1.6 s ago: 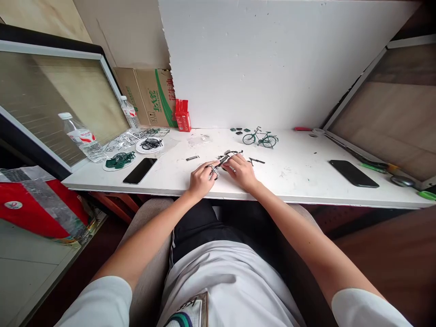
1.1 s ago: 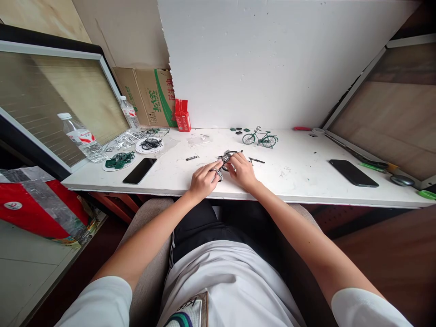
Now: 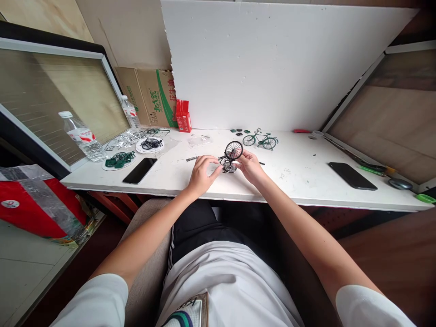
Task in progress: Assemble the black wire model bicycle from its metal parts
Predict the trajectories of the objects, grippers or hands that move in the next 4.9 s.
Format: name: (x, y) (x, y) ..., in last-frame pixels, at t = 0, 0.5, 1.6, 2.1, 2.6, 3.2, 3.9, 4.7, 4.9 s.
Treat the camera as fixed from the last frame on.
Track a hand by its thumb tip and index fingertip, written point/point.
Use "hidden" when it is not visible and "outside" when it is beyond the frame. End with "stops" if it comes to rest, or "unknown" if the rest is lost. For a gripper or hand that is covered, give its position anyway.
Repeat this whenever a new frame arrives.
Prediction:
black model bicycle frame with spoked wheel: (231, 155) (227, 164) (226, 168) (225, 171) (226, 170) (225, 172) (225, 172) stops
left hand: (221, 167)/(219, 164) (230, 165)/(227, 156) (231, 169)/(223, 160) (231, 175)/(223, 165) (232, 174)/(226, 164) (232, 171)/(227, 165) (233, 173)/(229, 166) (234, 176)/(229, 169) (235, 178)/(230, 172)
right hand: (235, 154)/(234, 154) (228, 160)/(229, 163) (232, 158)/(228, 160) (231, 161)/(227, 163) (232, 160)/(228, 163) (231, 162)/(227, 162) (232, 161)/(229, 165) (232, 161)/(228, 166) (233, 168)/(230, 169)

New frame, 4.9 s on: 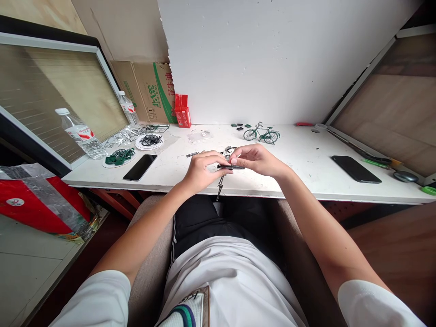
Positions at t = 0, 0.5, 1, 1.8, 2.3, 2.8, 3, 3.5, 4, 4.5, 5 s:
left hand: (236, 173)/(231, 167) (237, 176)/(231, 169) (239, 180)/(232, 172) (237, 179)/(230, 169) (237, 177)/(226, 167) (237, 179)/(227, 165) (237, 177)/(225, 157) (236, 176)/(225, 156) (236, 176)/(225, 156) (234, 174)/(223, 154) (233, 175)/(226, 157)
right hand: (234, 163)/(230, 165) (235, 164)/(231, 165) (232, 168)/(242, 174) (232, 167)/(239, 177) (237, 165)/(234, 168) (233, 166)/(236, 179) (232, 164)/(234, 177) (234, 166)/(232, 170) (231, 164)/(234, 174) (236, 164)/(234, 166) (230, 161)/(236, 173)

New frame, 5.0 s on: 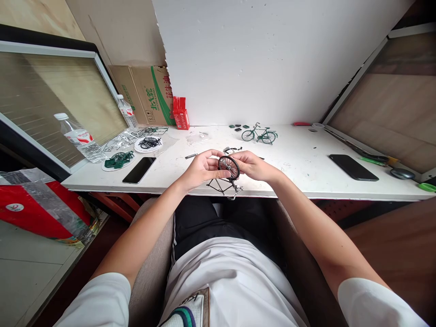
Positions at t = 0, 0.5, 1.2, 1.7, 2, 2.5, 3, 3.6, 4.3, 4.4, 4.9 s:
right hand: (227, 162)/(234, 174) (232, 163)/(228, 163) (228, 164)/(227, 168) (227, 160)/(231, 171) (233, 166)/(230, 165) (229, 168)/(227, 168) (231, 167)/(230, 166) (228, 169)/(225, 170) stops

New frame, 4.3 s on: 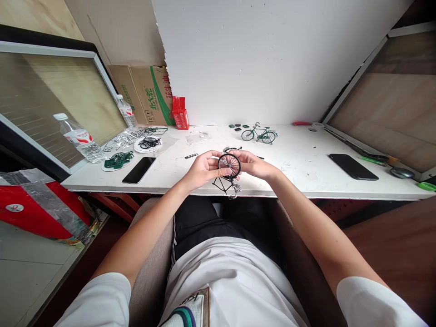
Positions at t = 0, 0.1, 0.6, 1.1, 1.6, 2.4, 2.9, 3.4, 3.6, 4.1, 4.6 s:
right hand: (230, 167)/(225, 165) (230, 168)/(225, 166) (228, 167)/(225, 166) (228, 169)/(225, 167) (228, 169)/(225, 171) (230, 171)/(225, 167) (228, 169)/(228, 170) (228, 164)/(229, 170) (228, 161)/(229, 169) (225, 167)/(238, 174) (226, 161)/(225, 160)

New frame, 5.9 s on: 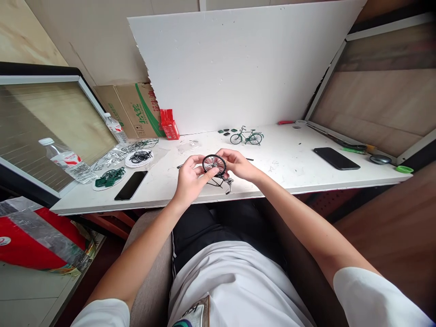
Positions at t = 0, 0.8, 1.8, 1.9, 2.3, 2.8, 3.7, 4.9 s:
left hand: (218, 169)/(205, 159) (214, 168)/(208, 155) (218, 170)/(202, 153) (216, 169)/(200, 152) (211, 164)/(198, 152) (212, 168)/(209, 162) (215, 171)/(212, 165) (215, 171)/(211, 165)
right hand: (217, 162)/(217, 163) (215, 161)/(217, 165) (216, 153)/(223, 170) (220, 150)/(223, 168) (215, 160)/(215, 161) (216, 162)/(215, 164) (215, 157)/(220, 169) (215, 156)/(217, 167)

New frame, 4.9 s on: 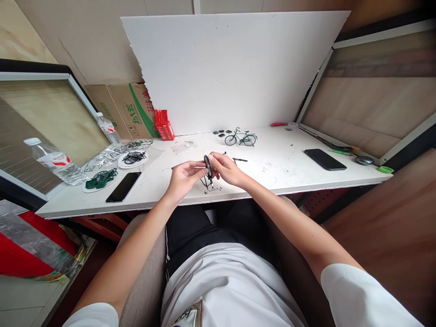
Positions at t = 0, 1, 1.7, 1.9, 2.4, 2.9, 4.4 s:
black model bicycle frame with spoked wheel: (208, 173) (201, 166) (188, 163) (191, 164) (189, 167) (190, 173) (194, 174)
left hand: (208, 172)/(205, 165) (202, 165)/(202, 162) (193, 160)/(188, 156) (195, 161)/(191, 157) (192, 161)/(190, 160) (193, 166)/(192, 167) (196, 169)/(196, 168)
right hand: (208, 156)/(211, 168) (208, 159)/(206, 166) (227, 146)/(223, 147) (223, 161)/(221, 160) (221, 165)/(220, 162) (220, 166)/(221, 161) (220, 148)/(221, 154)

